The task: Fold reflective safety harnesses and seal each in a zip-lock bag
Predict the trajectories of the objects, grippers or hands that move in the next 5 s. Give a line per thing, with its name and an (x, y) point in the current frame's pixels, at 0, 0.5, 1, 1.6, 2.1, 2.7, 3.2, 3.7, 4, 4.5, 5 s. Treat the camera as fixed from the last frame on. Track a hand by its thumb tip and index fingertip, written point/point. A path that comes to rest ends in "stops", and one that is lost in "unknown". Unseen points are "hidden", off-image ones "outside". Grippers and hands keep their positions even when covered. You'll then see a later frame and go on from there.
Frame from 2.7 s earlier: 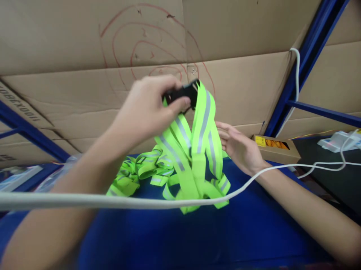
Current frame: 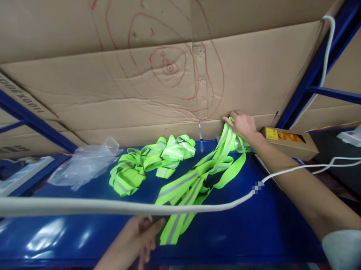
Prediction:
neon green reflective safety harness: (202, 176) (192, 182) (201, 187) (216, 186) (214, 192) (221, 200) (221, 184) (221, 196) (217, 198) (213, 206) (211, 209)
left hand: (166, 218)/(156, 232) (176, 230)/(175, 200) (189, 227)/(192, 205) (213, 245)/(213, 217) unknown
right hand: (225, 116)/(231, 118) (201, 183)/(194, 167) (200, 174)/(199, 166) (211, 139)/(214, 136) outside/(205, 256) (239, 264)/(227, 248) (236, 244)/(225, 227) (239, 244)/(239, 247) (237, 230)/(230, 221) (237, 254)/(231, 232) (222, 240)/(217, 215)

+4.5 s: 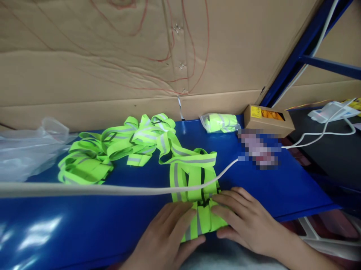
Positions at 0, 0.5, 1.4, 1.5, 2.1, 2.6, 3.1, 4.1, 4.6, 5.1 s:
neon green reflective safety harness: (193, 191) (191, 195) (196, 206) (196, 206) (196, 197) (190, 181) (189, 178) (195, 174) (191, 174) (188, 177)
right hand: (217, 235)/(212, 213) (202, 225)/(197, 201) (203, 250)/(192, 221) (205, 249)/(193, 225) (208, 230)/(197, 210) (197, 175)/(192, 170) (196, 194)/(192, 176) (192, 159)/(190, 162) (188, 181)/(190, 163) (188, 192)/(187, 165)

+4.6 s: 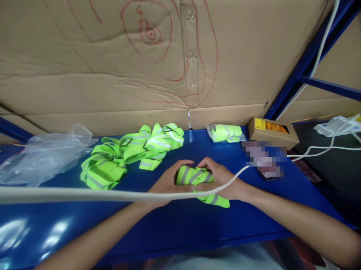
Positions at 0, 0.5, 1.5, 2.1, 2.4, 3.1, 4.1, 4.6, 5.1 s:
neon green reflective safety harness: (199, 180) (196, 182) (198, 184) (200, 181) (205, 175) (214, 170) (210, 170) (207, 171) (202, 172)
clear zip-lock bag: (65, 146) (65, 146) (65, 146) (61, 148) (93, 148) (166, 147) (190, 137) (176, 139) (181, 153)
left hand: (197, 186)/(193, 164) (201, 192)/(200, 164) (199, 211)/(190, 153) (69, 130)/(60, 131) unknown
right hand: (195, 187)/(198, 170) (196, 196)/(196, 171) (191, 188)/(189, 178) (194, 177)/(193, 169) (199, 170)/(198, 163) (205, 168)/(206, 155) (208, 165)/(215, 164) (205, 167)/(220, 159) (200, 169)/(211, 155)

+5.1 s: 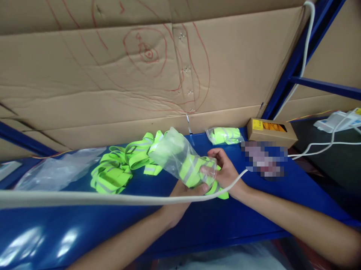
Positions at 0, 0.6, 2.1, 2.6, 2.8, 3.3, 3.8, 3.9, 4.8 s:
neon green reflective safety harness: (200, 173) (191, 164) (194, 169) (187, 207) (186, 201) (192, 194) (196, 199) (197, 200) (198, 203)
clear zip-lock bag: (182, 157) (186, 156) (192, 169) (186, 204) (185, 196) (190, 191) (194, 195) (195, 196) (196, 201)
left hand: (210, 184)/(209, 167) (201, 172)/(203, 166) (179, 168)/(185, 195) (182, 176)/(178, 182) (181, 167)/(177, 174) (180, 161)/(182, 166) (186, 164)/(188, 164) (187, 165)/(188, 164) (191, 166)/(192, 168)
right hand: (198, 171)/(209, 157) (201, 165)/(199, 154) (209, 169)/(208, 169) (204, 183)/(206, 173) (202, 174)/(210, 170) (207, 166)/(212, 166) (205, 168)/(211, 169) (204, 170)/(209, 169) (203, 170)/(206, 170)

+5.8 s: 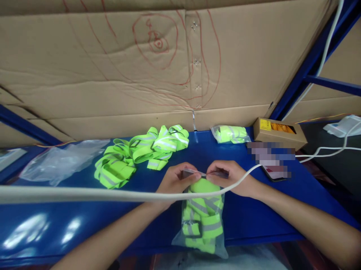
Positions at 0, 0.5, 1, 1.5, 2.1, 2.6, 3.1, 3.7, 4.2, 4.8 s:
neon green reflective safety harness: (203, 214) (203, 214) (203, 217) (204, 214) (205, 220) (203, 216) (199, 207) (196, 204) (196, 205) (195, 199)
clear zip-lock bag: (202, 214) (202, 214) (202, 217) (203, 214) (204, 219) (201, 216) (198, 206) (196, 202) (196, 203) (196, 198)
left hand: (202, 176)/(197, 176) (203, 176)/(199, 175) (203, 177)/(200, 177) (200, 171)/(196, 173) (203, 179)/(201, 180) (202, 177)/(199, 178) (198, 171)/(194, 175) (197, 169)/(194, 174) (197, 171)/(196, 172) (195, 167)/(194, 167)
right hand: (206, 177)/(209, 179) (207, 176)/(207, 176) (209, 177)/(211, 179) (206, 175)/(208, 177) (205, 178)/(206, 181) (207, 178)/(207, 180) (208, 172)/(209, 173) (208, 173)/(208, 172) (210, 169)/(207, 168) (213, 164)/(213, 168)

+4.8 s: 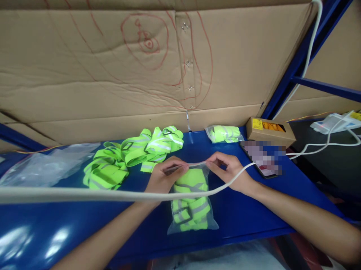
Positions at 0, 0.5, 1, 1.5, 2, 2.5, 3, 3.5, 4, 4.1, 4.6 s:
neon green reflective safety harness: (190, 200) (193, 204) (194, 210) (187, 218) (189, 215) (189, 221) (188, 225) (189, 225) (189, 226) (189, 226) (191, 228)
clear zip-lock bag: (191, 199) (193, 203) (194, 208) (187, 217) (189, 215) (189, 222) (188, 225) (188, 225) (188, 226) (188, 226) (190, 228)
left hand: (190, 167)/(188, 168) (192, 171)/(191, 172) (189, 166)/(185, 179) (191, 168)/(189, 178) (190, 170)/(190, 178) (192, 173)/(192, 181) (195, 176)/(193, 184) (195, 177)/(194, 186) (195, 178)/(194, 187) (195, 178)/(194, 187) (199, 182)/(198, 190)
right hand: (207, 164)/(208, 168) (207, 167)/(206, 163) (207, 163)/(203, 166) (206, 176)/(203, 182) (205, 180)/(205, 181) (210, 180)/(207, 185) (212, 192)/(213, 193) (208, 192)/(210, 191) (212, 195)/(211, 192) (212, 194)/(211, 191) (221, 192)/(218, 195)

